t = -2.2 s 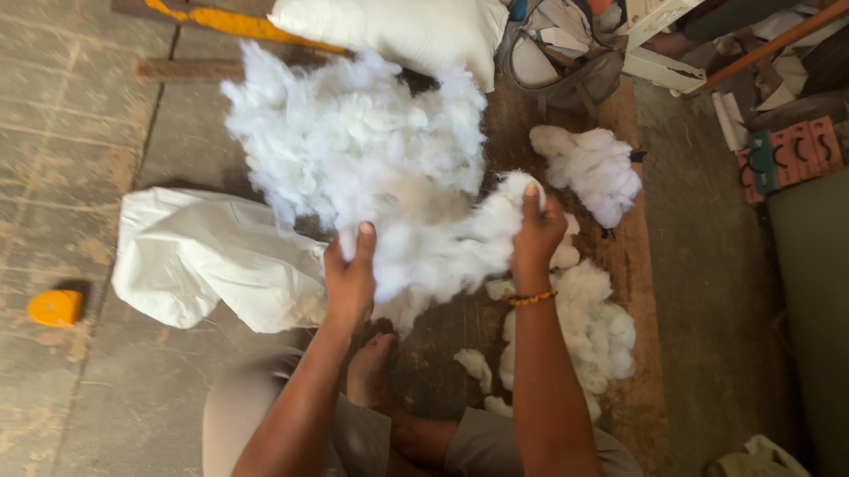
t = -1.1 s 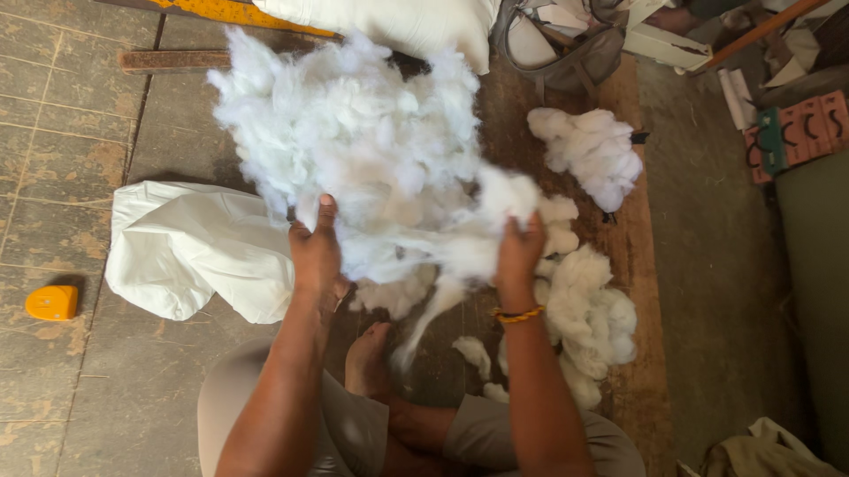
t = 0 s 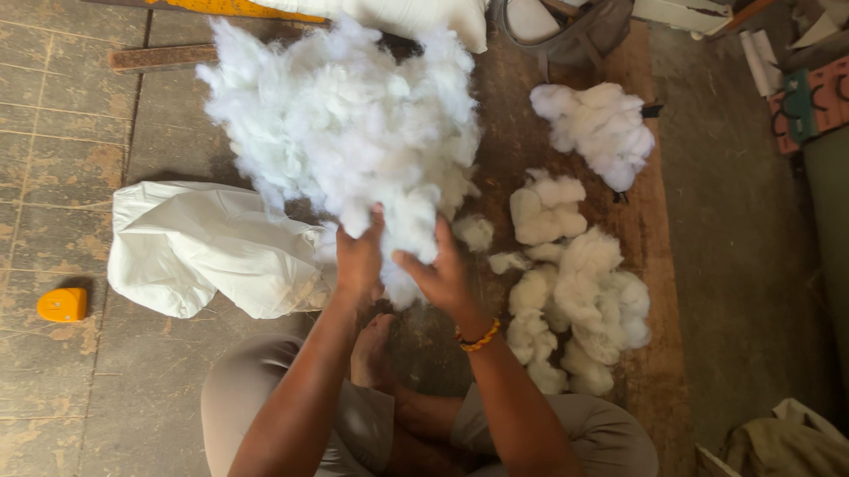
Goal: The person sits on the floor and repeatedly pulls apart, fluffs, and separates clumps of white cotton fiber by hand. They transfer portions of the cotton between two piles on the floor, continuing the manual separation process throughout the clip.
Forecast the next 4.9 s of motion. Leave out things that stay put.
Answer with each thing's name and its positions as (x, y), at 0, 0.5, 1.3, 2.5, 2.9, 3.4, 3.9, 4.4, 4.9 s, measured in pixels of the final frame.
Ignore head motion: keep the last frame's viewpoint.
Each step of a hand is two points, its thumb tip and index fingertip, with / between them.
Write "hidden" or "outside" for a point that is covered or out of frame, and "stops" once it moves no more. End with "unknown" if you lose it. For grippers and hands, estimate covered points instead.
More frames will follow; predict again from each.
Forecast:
fluffy white cotton clump: (405, 228) (460, 215) (440, 252) (467, 230) (449, 246) (490, 244) (460, 255) (489, 252) (456, 253)
left hand: (373, 198)/(370, 197) (331, 186)/(319, 197) (334, 188)/(362, 185) (407, 244)/(375, 208) (429, 260)/(405, 207) (413, 242)/(369, 212) (422, 251)/(427, 230) (383, 219)/(356, 203) (424, 265)/(428, 244)
right hand: (410, 252)/(428, 212) (475, 227)/(487, 198) (441, 272)/(450, 242) (459, 239)/(475, 209) (438, 262)/(450, 228) (477, 249)/(498, 223) (443, 260)/(464, 231) (463, 263)/(486, 239) (437, 263)/(462, 232)

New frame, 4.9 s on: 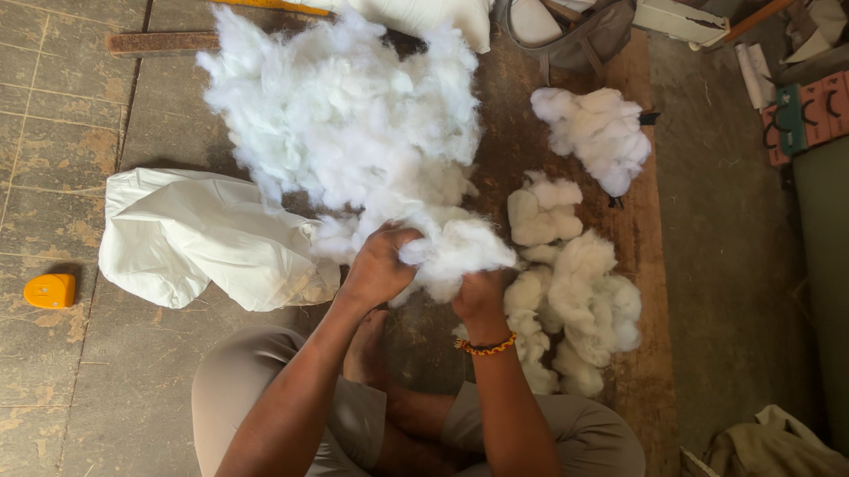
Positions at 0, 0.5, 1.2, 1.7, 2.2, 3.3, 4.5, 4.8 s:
fluffy white cotton clump: (454, 249) (493, 264) (435, 253) (504, 87) hidden hidden hidden hidden
dense off-white cotton clump: (544, 209) (544, 209) (544, 209) (544, 209) (544, 209) (490, 244) (497, 260) (493, 261)
left hand: (421, 260)/(426, 240) (379, 210)/(376, 201) (396, 235)/(402, 218) (372, 57)/outside (323, 117)/(304, 88) (431, 335)/(435, 308) (428, 261)/(425, 256) (438, 255)/(430, 271)
right hand: (434, 259)/(460, 229) (462, 260)/(491, 236) (414, 270)/(441, 232) (470, 110)/(521, 70) (554, 168)/(560, 154) (464, 278)/(467, 235) (491, 266)/(512, 242) (452, 285)/(454, 281)

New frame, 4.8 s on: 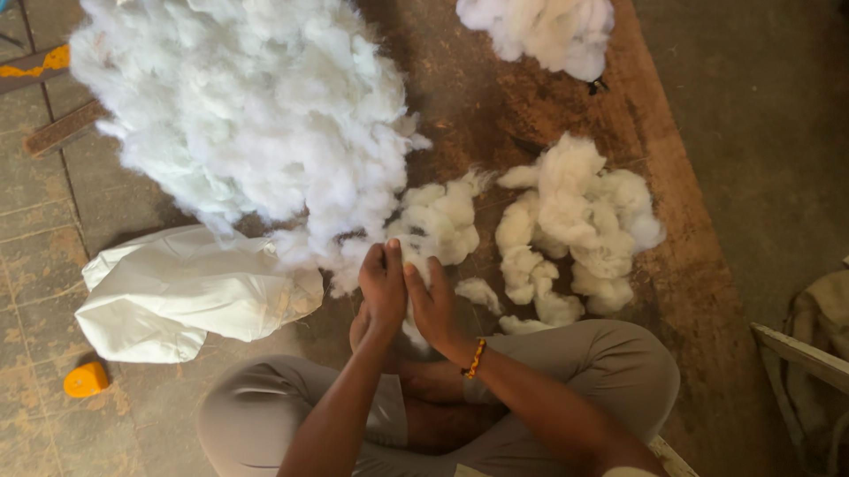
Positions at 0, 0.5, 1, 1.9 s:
dense off-white cotton clump: (427, 241) (414, 290) (428, 257) (441, 249)
left hand: (395, 243)/(396, 260) (312, 222)/(324, 253) (424, 262)/(405, 248) (395, 263)/(380, 241)
right hand: (410, 272)/(421, 262) (421, 282)/(420, 294) (448, 238)/(447, 257) (512, 197)/(497, 218)

